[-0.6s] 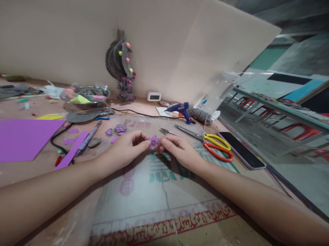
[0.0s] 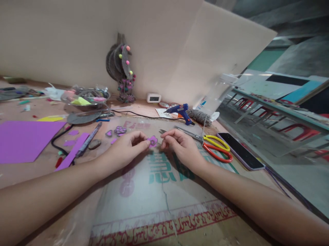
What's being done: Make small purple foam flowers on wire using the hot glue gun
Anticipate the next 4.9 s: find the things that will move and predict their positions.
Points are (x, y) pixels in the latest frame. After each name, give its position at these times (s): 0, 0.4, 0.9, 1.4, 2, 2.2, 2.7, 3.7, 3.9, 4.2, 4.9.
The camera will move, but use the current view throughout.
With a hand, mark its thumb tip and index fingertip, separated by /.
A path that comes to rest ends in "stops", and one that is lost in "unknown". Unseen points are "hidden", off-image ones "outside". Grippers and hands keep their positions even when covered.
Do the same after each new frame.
right hand: (165, 136)/(163, 139) (163, 140)/(160, 144) (157, 147)/(156, 149) (157, 146)/(157, 154) (165, 137)/(163, 145) (162, 142)/(161, 145) (159, 144)/(158, 148) (159, 144)/(160, 152) (162, 139)/(162, 145) (158, 145)/(158, 149) (158, 147)/(158, 150)

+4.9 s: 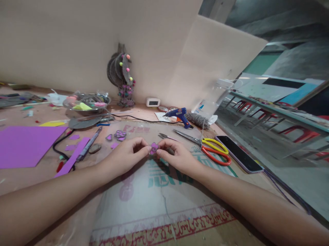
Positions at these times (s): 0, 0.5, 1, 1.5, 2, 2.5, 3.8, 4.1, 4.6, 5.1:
purple foam flower: (153, 148) (154, 151) (153, 147) (150, 143) (150, 142) (150, 142) (154, 149) (151, 143) stops
pink thread snips: (168, 137) (168, 137) (168, 137) (168, 137) (168, 137) (168, 137) (168, 137) (168, 137) (171, 133) (176, 130)
strand of twine: hidden hidden (159, 147) (164, 150) (165, 150) (165, 150) hidden (163, 149) (164, 149) (167, 142)
left hand: (151, 147)/(147, 154) (152, 151)/(150, 156) (151, 147)/(147, 154) (148, 142)/(145, 151) (148, 142)/(145, 149) (148, 141)/(145, 149) (151, 147)/(149, 153) (149, 142)/(146, 150) stops
right hand: (157, 151)/(156, 154) (156, 152)/(157, 158) (161, 145)/(158, 135) (183, 121)/(183, 130) (182, 124)/(180, 125) (189, 120)/(189, 128) (161, 145)/(157, 147) (172, 132)/(170, 127) (175, 132)/(172, 135) (179, 129)/(171, 117)

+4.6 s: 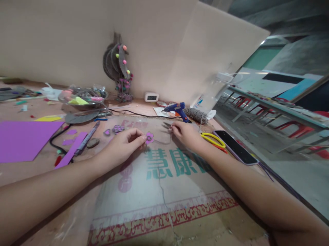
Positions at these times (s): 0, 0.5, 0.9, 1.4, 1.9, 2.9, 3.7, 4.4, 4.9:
purple foam flower: (149, 137) (149, 137) (154, 151) (153, 146) (167, 167) (149, 138) stops
pink thread snips: (170, 127) (174, 123) (183, 111) (229, 83) (171, 116) (164, 138) (161, 141) (163, 140) (160, 141)
strand of twine: (162, 143) (165, 136) (174, 136) (173, 136) hidden hidden hidden hidden hidden
left hand: (147, 137)/(145, 144) (147, 137)/(144, 142) (152, 148)/(151, 155) (152, 145)/(150, 151) (170, 160)/(162, 170) (145, 135)/(145, 142) (145, 136)/(144, 144) stops
right hand: (174, 127)/(171, 129) (178, 123)/(170, 110) (183, 114)/(180, 115) (218, 92)/(203, 93) (169, 109)/(155, 119) (166, 142)/(159, 133) (164, 144)/(156, 137) stops

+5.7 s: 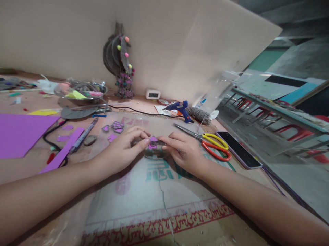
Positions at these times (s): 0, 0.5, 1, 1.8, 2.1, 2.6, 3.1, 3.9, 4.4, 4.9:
purple foam flower: (153, 142) (152, 141) (152, 139) (152, 139) (152, 133) (150, 132) (148, 131) stops
pink thread snips: (162, 143) (162, 142) (165, 123) (163, 127) stops
blue hot glue gun: (180, 108) (180, 108) (180, 108) (180, 108) (180, 108) (180, 107) (187, 100) (178, 138) stops
left hand: (150, 140)/(149, 147) (149, 138)/(147, 144) (148, 136)/(148, 142) (151, 136)/(148, 144) (151, 135)/(151, 140) (148, 133)/(146, 140) (147, 131)/(145, 140) (144, 135)/(142, 140) (146, 135)/(151, 134) (145, 134)/(144, 139)
right hand: (165, 147)/(157, 139) (166, 146)/(158, 137) (170, 127)/(164, 113) (155, 137)/(154, 141) (152, 133)/(155, 138) (184, 111)/(188, 106) (183, 106)/(182, 107) (171, 144)/(176, 145) stops

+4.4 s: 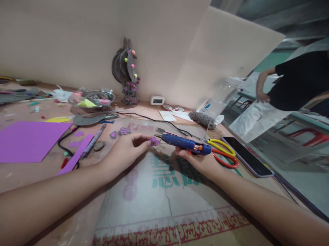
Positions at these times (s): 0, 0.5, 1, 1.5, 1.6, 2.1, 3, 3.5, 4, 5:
blue hot glue gun: (184, 143) (183, 145) (182, 146) (182, 146) (182, 146) (182, 146) (183, 145) (183, 144) (183, 143) (184, 137)
left hand: (152, 142)/(157, 141) (150, 141)/(150, 146) stops
right hand: (177, 150)/(180, 151) (176, 152)/(180, 152) (174, 153)/(180, 154) (174, 152)/(181, 154) (174, 152)/(181, 153) (174, 152)/(181, 152) (175, 151)/(180, 150) (176, 151)/(179, 149) (176, 150)/(178, 149) (180, 141)/(179, 146)

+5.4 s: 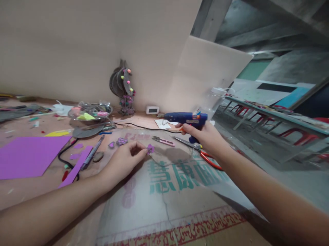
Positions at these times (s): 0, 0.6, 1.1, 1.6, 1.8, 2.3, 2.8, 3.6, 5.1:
purple foam flower: (151, 148) (149, 145) (147, 143) (151, 147) (150, 146) (151, 147) (152, 149) (151, 152) (152, 155)
blue hot glue gun: (187, 120) (173, 118) stops
strand of twine: (175, 170) (175, 170) (157, 162) (160, 158) (162, 156) (159, 155) (158, 149) (157, 144) hidden
right hand: (182, 125)/(179, 125) (175, 120)/(180, 118) (158, 156)/(159, 154) (156, 147)/(155, 146) (164, 135)/(162, 136) (155, 152)/(146, 138) (158, 149)/(158, 151) (162, 140)/(161, 141) (157, 152)/(152, 152)

